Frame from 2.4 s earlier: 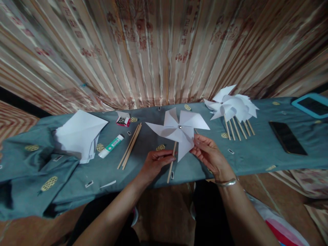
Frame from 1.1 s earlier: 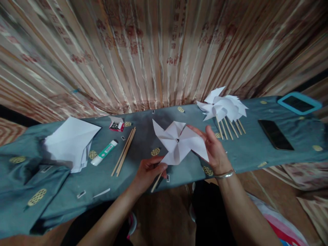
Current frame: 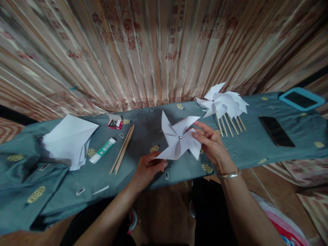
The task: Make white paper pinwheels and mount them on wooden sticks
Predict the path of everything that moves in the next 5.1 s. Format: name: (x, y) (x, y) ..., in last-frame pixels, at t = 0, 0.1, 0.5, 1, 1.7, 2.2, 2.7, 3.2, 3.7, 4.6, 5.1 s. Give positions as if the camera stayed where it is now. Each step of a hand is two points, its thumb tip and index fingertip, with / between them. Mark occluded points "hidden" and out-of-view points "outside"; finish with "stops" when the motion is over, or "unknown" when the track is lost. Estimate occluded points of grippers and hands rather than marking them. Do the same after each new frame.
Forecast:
white paper pinwheel on a wooden stick: (180, 138) (181, 138) (177, 134) (174, 131) (169, 127) (173, 131) (174, 130) (174, 130) (176, 129) (177, 129) (171, 125)
left hand: (169, 164)/(169, 156) (169, 165)/(169, 157) (167, 160)/(165, 154) (165, 158)/(163, 147) (163, 154)/(161, 150) (163, 156)/(162, 150) (164, 156)/(163, 150) (165, 157)/(163, 150) (166, 158)/(163, 149) (168, 159)/(166, 149) (163, 155)/(161, 149)
right hand: (191, 134)/(192, 123) (192, 133)/(192, 123) (191, 134)/(191, 126) (184, 137)/(182, 130) (185, 138)/(180, 138) (187, 136)/(184, 131) (185, 137)/(186, 133) (184, 139)/(183, 135) (187, 140)/(183, 137) (180, 145)/(179, 145) (199, 136)/(196, 134)

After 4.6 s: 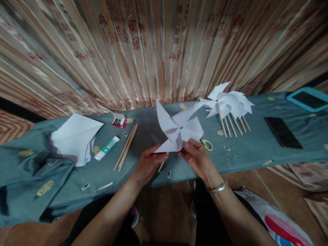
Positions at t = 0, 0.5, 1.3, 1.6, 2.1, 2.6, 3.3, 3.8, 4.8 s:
white paper pinwheel on a wooden stick: (180, 128) (174, 124) (179, 127) (181, 126) (181, 127) (178, 124) (183, 129) (182, 128) (177, 124)
right hand: (183, 144)/(182, 144) (202, 135)/(199, 133) (199, 136)/(194, 133) (197, 137)/(193, 135) (189, 142)/(187, 143) (184, 150)/(180, 151) (201, 135)/(198, 131) (196, 139)/(194, 136) (202, 135)/(190, 138)

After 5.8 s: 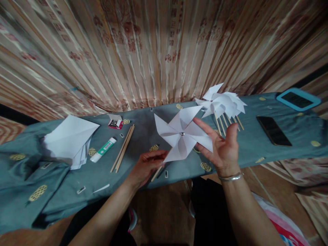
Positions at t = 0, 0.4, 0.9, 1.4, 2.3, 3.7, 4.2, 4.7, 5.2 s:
white paper pinwheel on a wooden stick: (182, 135) (180, 133) (174, 128) (175, 129) (172, 126) (180, 140) (179, 137) (178, 134) (175, 130)
left hand: (168, 164)/(166, 152) (167, 162)/(165, 151) (164, 157)/(163, 148) (165, 158)/(164, 149) (166, 156)/(164, 147) (165, 160)/(166, 155) (165, 160)/(165, 152) (165, 163)/(165, 151) (162, 156)/(162, 149)
right hand: (235, 120)/(195, 122) (228, 123)/(196, 123) (191, 138)/(186, 135) (187, 139)/(186, 137) (180, 143)/(180, 141) (203, 124)/(197, 122) (193, 131)/(192, 121) (193, 127)/(191, 120) (190, 126)/(188, 121)

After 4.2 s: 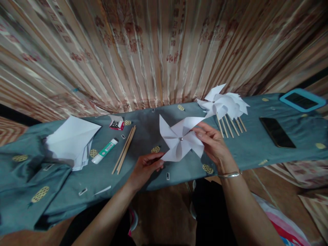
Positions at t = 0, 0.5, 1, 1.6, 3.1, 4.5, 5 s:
white paper pinwheel on a wooden stick: (181, 139) (180, 136) (177, 132) (173, 130) (164, 123) (168, 125) (167, 122)
left hand: (166, 162)/(167, 154) (167, 166)/(167, 153) (163, 158)/(164, 151) (162, 156)/(162, 148) (159, 152)/(158, 145) (163, 154)/(163, 146) (166, 153)/(164, 145)
right hand: (196, 134)/(194, 123) (195, 129)/(193, 121) (192, 128)/(190, 123) (187, 130)/(185, 126) (186, 135)/(182, 138) (179, 141)/(171, 142) (173, 144)/(169, 148)

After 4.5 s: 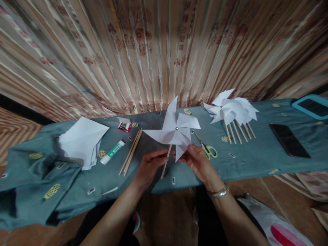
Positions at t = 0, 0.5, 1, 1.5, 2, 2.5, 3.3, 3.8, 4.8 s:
white paper pinwheel on a wooden stick: (176, 129) (176, 126) (185, 127) (186, 128) (186, 130) (190, 134) (187, 131) (185, 130) (177, 127)
left hand: (171, 159)/(171, 150) (174, 158)/(172, 149) (179, 158)/(177, 150) (179, 158)/(178, 150) (180, 159)/(178, 151) (181, 164)/(179, 155) (179, 161)/(178, 152) (182, 160)/(179, 152) (177, 157)/(175, 155)
right hand: (187, 146)/(179, 147) (181, 149)/(177, 152) (200, 139)/(195, 139) (197, 141)/(195, 139) (203, 138)/(197, 136) (212, 131)/(212, 130) (198, 144)/(196, 142) (194, 145)/(191, 144) (203, 145)/(196, 152)

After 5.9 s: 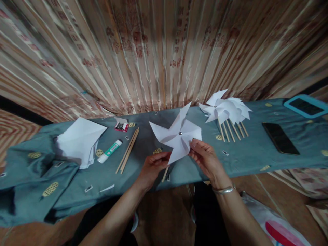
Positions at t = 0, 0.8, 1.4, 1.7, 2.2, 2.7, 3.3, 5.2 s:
white paper pinwheel on a wooden stick: (180, 133) (180, 137) (179, 137) (178, 137) (176, 136) (172, 132) (177, 136) (200, 103)
left hand: (174, 163)/(172, 154) (172, 167)/(170, 163) (171, 167)/(170, 157) (171, 167)/(170, 157) (173, 165)/(172, 157) (169, 164)/(168, 155) (170, 167)/(168, 157) (170, 154)/(166, 143)
right hand: (191, 144)/(190, 143) (203, 138)/(200, 136) (194, 144)/(192, 142) (191, 146)/(190, 143) (185, 148)/(184, 147) (193, 143)/(188, 144) (205, 141)/(195, 139) (202, 140)/(202, 144)

